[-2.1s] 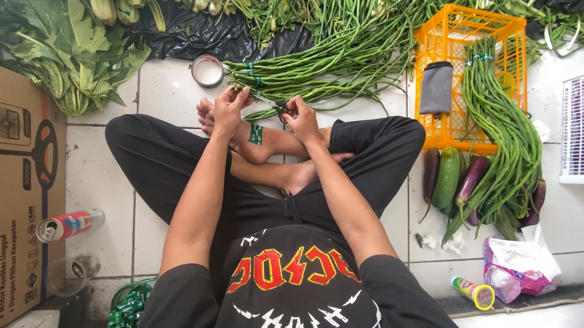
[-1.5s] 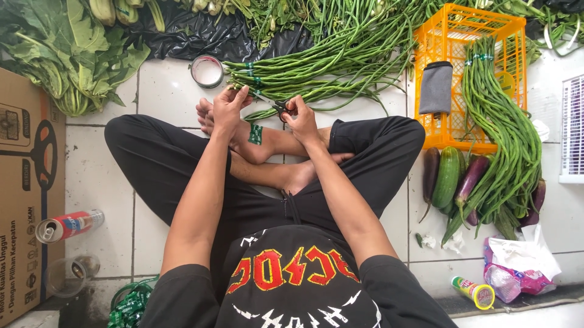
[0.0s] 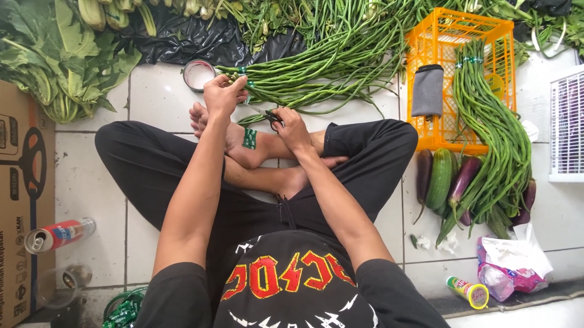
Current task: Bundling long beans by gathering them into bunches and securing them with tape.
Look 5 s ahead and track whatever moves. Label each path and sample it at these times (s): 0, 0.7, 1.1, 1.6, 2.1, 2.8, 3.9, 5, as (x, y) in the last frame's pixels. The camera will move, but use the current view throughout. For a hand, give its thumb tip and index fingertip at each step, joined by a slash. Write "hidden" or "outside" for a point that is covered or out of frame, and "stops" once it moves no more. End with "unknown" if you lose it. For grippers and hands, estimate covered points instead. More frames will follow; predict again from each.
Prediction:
black-handled scissors: (272, 117) (282, 112) (284, 115) (288, 108) (281, 108) (266, 111) (257, 112) (307, 105)
piece of green printed tape: hidden hidden (257, 105) (260, 109) (259, 109) (254, 126) (251, 129) (249, 135)
left hand: (243, 77)/(237, 82) (250, 109)/(253, 82) (249, 110)/(250, 105) (254, 117)/(255, 113) (256, 121)/(255, 117) (255, 132)/(246, 129) (251, 135)/(246, 133) (243, 98)/(243, 90)
right hand: (271, 123)/(272, 113) (286, 125)/(285, 111) (287, 126)/(286, 110) (293, 114)/(289, 100) (268, 112)/(278, 100) (256, 120)/(261, 107) (254, 124)/(254, 113) (293, 104)/(312, 93)

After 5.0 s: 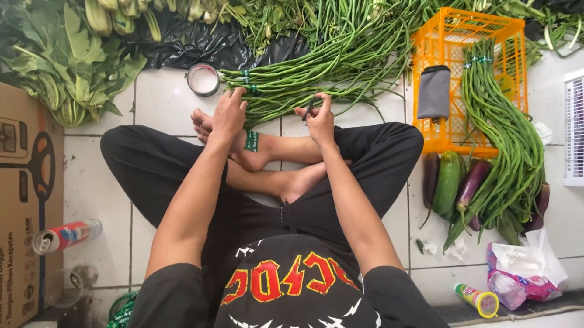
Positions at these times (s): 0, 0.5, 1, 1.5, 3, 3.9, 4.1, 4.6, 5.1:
black-handled scissors: (308, 109) (307, 102) (305, 103) (310, 99) (290, 113) (280, 115) stops
bunch of long beans: (303, 86) (303, 86) (303, 86) (308, 83) (307, 82) (307, 93) stops
piece of green printed tape: (253, 89) (253, 89) (253, 89) hidden hidden (255, 95) (255, 99) stops
left hand: (245, 104)/(245, 96) (248, 97)/(238, 102) (248, 107)/(242, 103) (247, 95)/(243, 86) (253, 89)/(248, 80) (243, 95)/(245, 93) (245, 96)/(248, 95) (249, 99)/(250, 100) (248, 99)/(250, 101)
right hand: (294, 109)/(314, 97) (299, 108)/(310, 107) (299, 111)/(309, 109) (303, 110)/(313, 110) (292, 123)/(295, 118) (286, 129)/(291, 118) (284, 128)/(289, 118) (282, 125)/(289, 119) (282, 123)/(292, 120)

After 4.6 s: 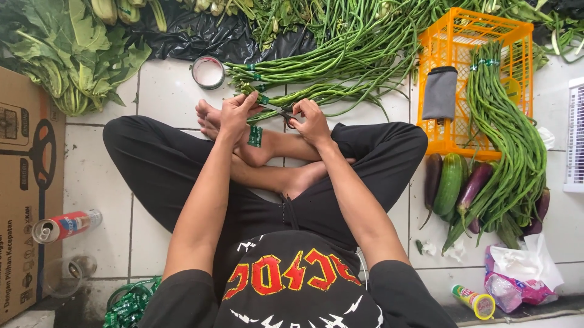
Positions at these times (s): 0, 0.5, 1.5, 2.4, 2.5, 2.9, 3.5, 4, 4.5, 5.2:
black-handled scissors: (284, 112) (285, 110) (282, 102) (269, 87) (267, 90) (267, 75) (277, 107) (257, 139) (256, 142) (261, 129)
piece of green printed tape: (263, 98) (262, 97) (264, 95) (258, 95) (258, 95) (255, 94) (258, 119) (260, 139) (257, 138) (255, 136)
left hand: (254, 93)/(255, 94) (254, 93)/(255, 95) (255, 94)/(257, 96) (257, 95)/(257, 93) (257, 95)/(256, 93) (260, 102)/(258, 112) (224, 101)/(222, 93) (230, 97)/(229, 90) (238, 103)/(238, 93) (245, 140)/(253, 133)
right hand: (287, 121)/(295, 115) (287, 119)/(297, 116) (283, 112)/(290, 105) (271, 101)/(271, 82) (269, 100)/(270, 81) (270, 89)/(270, 73) (283, 115)/(280, 98) (267, 138)/(261, 123) (264, 148)/(259, 131) (265, 139)/(261, 123)

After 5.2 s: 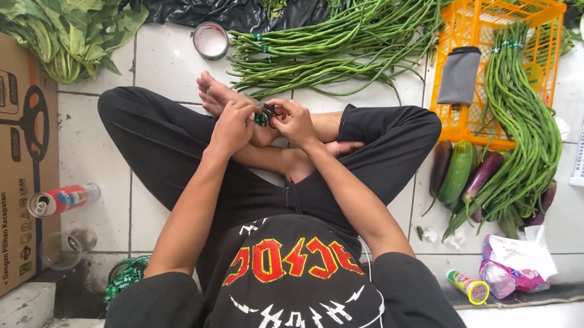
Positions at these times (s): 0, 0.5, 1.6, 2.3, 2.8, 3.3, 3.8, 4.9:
black-handled scissors: (267, 110) (264, 122) (307, 93) (305, 83) (304, 88) (309, 87) (312, 89) (297, 85)
bunch of long beans: (316, 46) (316, 46) (316, 46) (316, 46) (329, 56) (333, 55) (335, 56) (318, 55)
left hand: (250, 122)/(259, 115) (245, 116)/(253, 113) (264, 64)/(259, 55) (255, 58)/(256, 57) (272, 64)/(256, 63) (269, 73)/(261, 59) (267, 68)/(255, 63) (262, 55)/(260, 56)
right hand: (272, 122)/(269, 104) (270, 131)/(263, 115) (305, 95)/(309, 84) (300, 100)/(304, 87) (301, 102)/(305, 90) (303, 99)/(310, 89) (302, 99)/(307, 88) (291, 92)/(299, 82)

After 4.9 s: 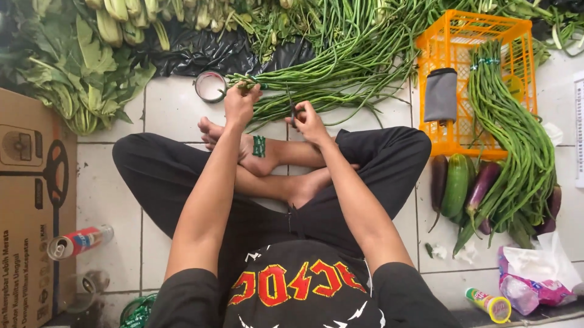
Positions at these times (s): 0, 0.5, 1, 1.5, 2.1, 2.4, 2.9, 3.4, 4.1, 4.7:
black-handled scissors: (293, 111) (283, 121) (287, 102) (287, 113) (287, 114) (286, 113) (288, 111) (288, 117) (287, 110) (290, 108)
bunch of long beans: (308, 84) (312, 87) (315, 89) (314, 91) (313, 93) (314, 92) (321, 92) (321, 100) (323, 95) (323, 95)
left hand: (258, 88)/(256, 89) (250, 90)/(252, 87) (249, 91)/(249, 87) (251, 92)/(252, 91) (251, 93)/(254, 96) (254, 93)/(256, 99) (255, 92)/(257, 98) (255, 95)/(257, 102) stops
right hand: (288, 118)/(294, 109) (277, 128)/(281, 117) (280, 112)/(281, 107) (291, 127)/(291, 110) (289, 126)/(290, 109) (285, 124)/(290, 107) (286, 123)/(290, 106) (287, 126)/(291, 110) (288, 124)/(290, 111) (286, 120)/(289, 107)

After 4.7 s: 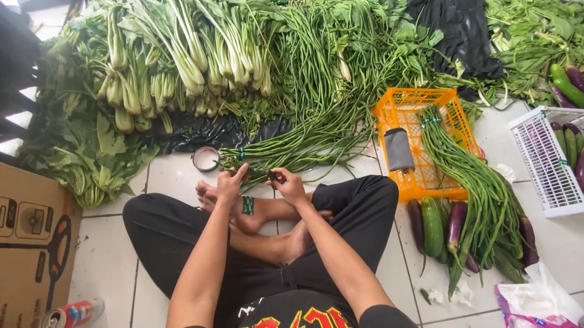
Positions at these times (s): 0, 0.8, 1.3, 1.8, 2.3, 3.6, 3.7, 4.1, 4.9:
black-handled scissors: (271, 176) (265, 176) (267, 176) (267, 167) (268, 152) (260, 194) (263, 193) (281, 178) (281, 184)
bunch of long beans: (287, 144) (287, 144) (287, 144) (287, 144) (287, 144) (283, 142) (284, 143) (287, 141) (283, 132)
left hand: (245, 168)/(245, 176) (254, 175)/(253, 180) (253, 174)/(253, 177) (252, 176)/(252, 175) (245, 173)/(233, 167) (237, 163)/(237, 154) (235, 163)/(236, 158) (244, 163)/(241, 155) (363, 242)/(414, 233)
right hand: (269, 186)/(270, 175) (265, 185)/(267, 173) (264, 183)/(264, 171) (264, 174)/(266, 163) (260, 157)/(265, 148) (251, 203)/(254, 193) (253, 201)/(257, 191) (269, 180)/(274, 173) (201, 179)/(196, 187)

